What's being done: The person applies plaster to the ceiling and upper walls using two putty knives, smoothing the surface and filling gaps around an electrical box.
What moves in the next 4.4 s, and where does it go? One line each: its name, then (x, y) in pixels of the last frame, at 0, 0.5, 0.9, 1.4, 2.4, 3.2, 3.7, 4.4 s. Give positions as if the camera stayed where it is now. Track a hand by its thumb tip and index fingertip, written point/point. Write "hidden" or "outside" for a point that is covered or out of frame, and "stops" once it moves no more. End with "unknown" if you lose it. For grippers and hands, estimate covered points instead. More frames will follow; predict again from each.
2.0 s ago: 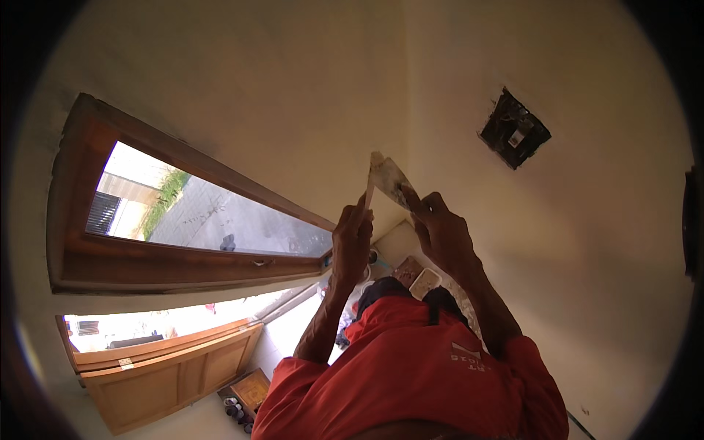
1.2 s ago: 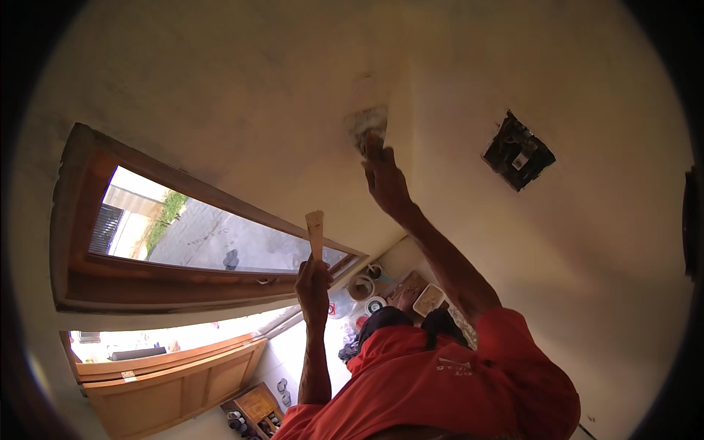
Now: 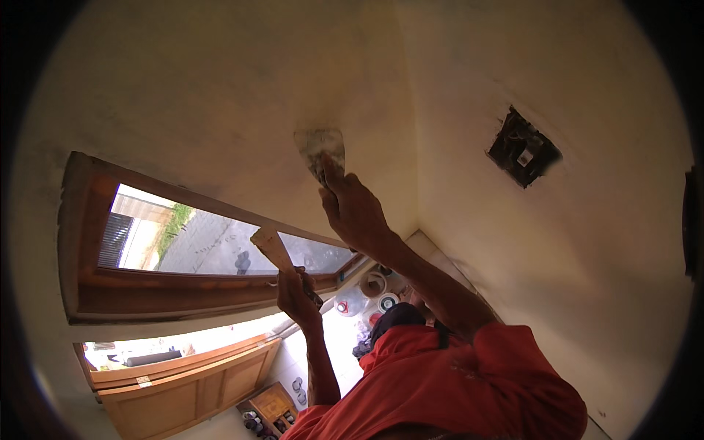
narrow plaster-coated putty knife: (282, 260) (276, 255) (273, 272) (275, 275) (275, 280) (270, 288) (271, 288) (267, 301)
wide metal putty knife: (326, 162) (335, 176) (342, 167) (307, 181) (319, 180) (287, 184) (285, 198) (286, 195)
left hand: (288, 273)/(301, 273) (284, 268)/(298, 268) (282, 284)/(294, 285) (284, 286)/(298, 288) (282, 290)/(296, 292) (279, 297)/(293, 298) (278, 297)/(294, 298) (276, 310)/(288, 308)
right hand: (322, 194)/(327, 157) (339, 204)/(336, 169) (352, 193)/(340, 168) (307, 216)/(306, 178) (328, 211)/(318, 175) (292, 218)/(283, 181) (292, 225)/(284, 190) (321, 191)/(286, 202)

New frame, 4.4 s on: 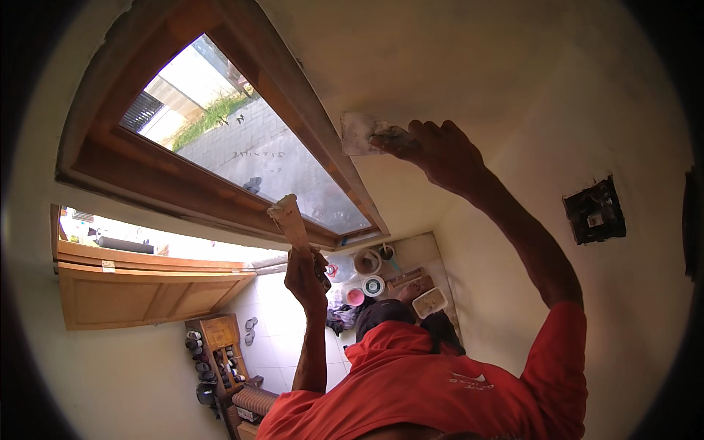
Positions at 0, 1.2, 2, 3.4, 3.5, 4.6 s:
narrow plaster-coated putty knife: (296, 235) (288, 247) (311, 214) (323, 211) (324, 210) (316, 210)
wide metal putty knife: (377, 136) (371, 168) (509, 127) (507, 114) (519, 106) (478, 128)
left hand: (303, 249)/(315, 253) (294, 259)/(309, 263) (314, 231)/(327, 238) (328, 229)/(339, 235) (328, 229)/(339, 235) (320, 231)/(332, 235)
right hand: (413, 150)/(376, 143) (378, 197)/(371, 166) (488, 158)/(515, 128) (498, 145)/(516, 114) (507, 137)/(525, 105) (453, 145)/(472, 123)

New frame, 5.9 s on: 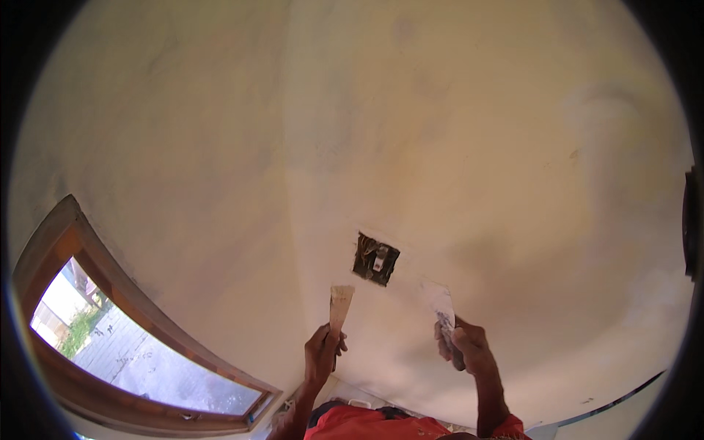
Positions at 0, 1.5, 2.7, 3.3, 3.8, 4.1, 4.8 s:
narrow plaster-coated putty knife: (338, 317) (347, 325) (341, 324) (339, 324) (349, 322) (345, 298) (350, 296)
wide metal putty knife: (444, 315) outside (469, 0) (436, 1) outside (485, 189) (382, 300)
left hand: (334, 329)/(342, 336) (345, 336)/(353, 340) (340, 336)/(349, 339) (339, 337)/(347, 341) (345, 330)/(353, 338) (344, 309)/(353, 321) (348, 310)/(354, 313)
right hand: (451, 331)/(436, 323) (529, 3)/outside (504, 27)/(468, 1) (466, 21)/outside (482, 1)/outside (524, 217)/(502, 189) (398, 329)/(386, 298)

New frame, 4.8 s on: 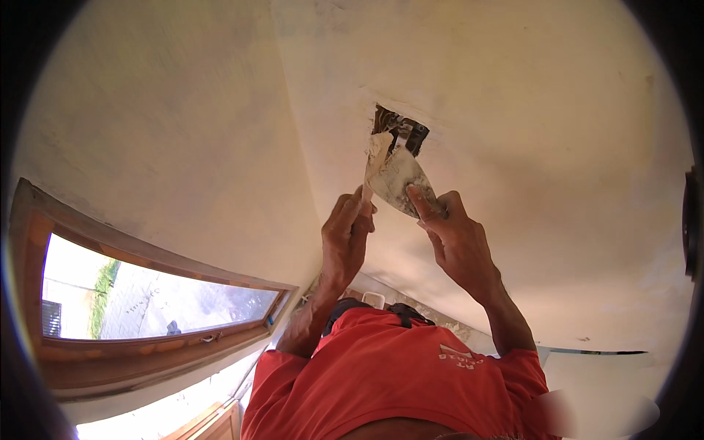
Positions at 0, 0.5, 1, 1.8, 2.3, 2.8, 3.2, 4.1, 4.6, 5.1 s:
narrow plaster-coated putty knife: (370, 183) (385, 173) (392, 187) (392, 192) (390, 190) (395, 95) (362, 84) (363, 117) (362, 128) (371, 136)
wide metal putty knife: (409, 189) hidden hidden hidden hidden outside (430, 20) hidden hidden hidden
left hand: (367, 201)/(374, 204) (377, 194)/(383, 200) (385, 206)/(391, 212) (385, 210)/(392, 213) (384, 208)/(393, 209) (385, 129)/(401, 136) (355, 100)/(376, 86) (355, 143)/(371, 152) (361, 143)/(372, 153) (367, 153)/(379, 166)

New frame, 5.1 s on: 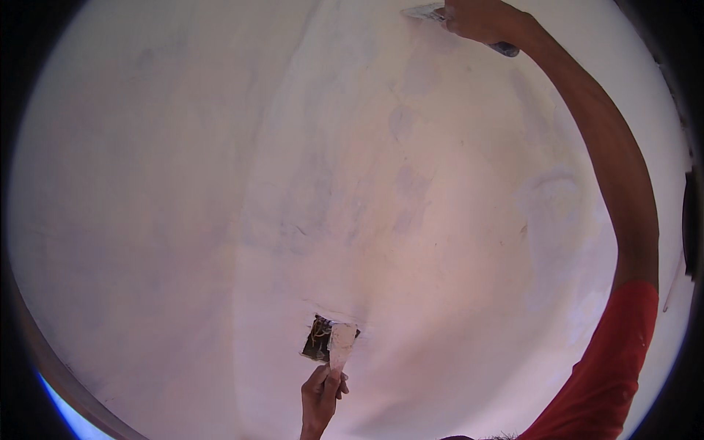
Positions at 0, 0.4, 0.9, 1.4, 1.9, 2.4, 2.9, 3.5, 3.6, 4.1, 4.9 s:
narrow plaster-coated putty knife: (339, 355) (353, 353) (347, 356) (354, 358) (356, 363) (361, 363) (361, 367) (326, 379) (313, 382) (300, 384) (347, 401)
wide metal putty knife: (436, 13) (447, 51) (429, 1) (461, 102) (434, 22) (440, 23) (444, 54) (394, 406) (361, 423) outside (395, 375)
left hand: (339, 370)/(348, 377) (346, 370)/(356, 373) (342, 372)/(351, 380) (347, 375)/(356, 381) (350, 377)/(358, 387) (356, 377)/(364, 386) (353, 380)/(362, 387) (326, 390)/(333, 400) (315, 388)/(322, 397) (303, 392)/(308, 396) (352, 412)/(359, 404)
right hand: (459, 25)/(468, 26) (460, 73)/(463, 62) (437, 7)/(463, 6) (475, 122)/(481, 111) (449, 39)/(465, 33) (453, 30)/(460, 21) (453, 70)/(465, 59) (401, 433)/(396, 412) outside/(360, 428) outside/(348, 436) (405, 404)/(398, 382)

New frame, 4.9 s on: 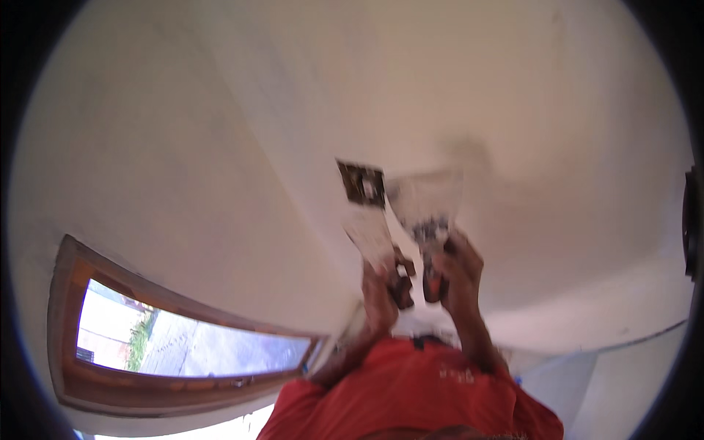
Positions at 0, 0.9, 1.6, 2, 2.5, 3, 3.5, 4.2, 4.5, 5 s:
narrow plaster-coated putty knife: (377, 251) (338, 231) (402, 243) (392, 237) (384, 248) (377, 248) (384, 248) (370, 247) (371, 248) (368, 244)
wide metal putty knife: (429, 218) (473, 204) hidden hidden hidden hidden hidden hidden hidden hidden
left hand: (379, 264)/(395, 254) (345, 243)/(350, 251) (400, 248)/(406, 258) (394, 245)/(399, 253) (384, 255)/(389, 264) (370, 252)/(380, 264) (383, 253)/(388, 263) (371, 255)/(371, 263) stops
right hand: (440, 255)/(437, 226) (491, 240)/(468, 218) unknown

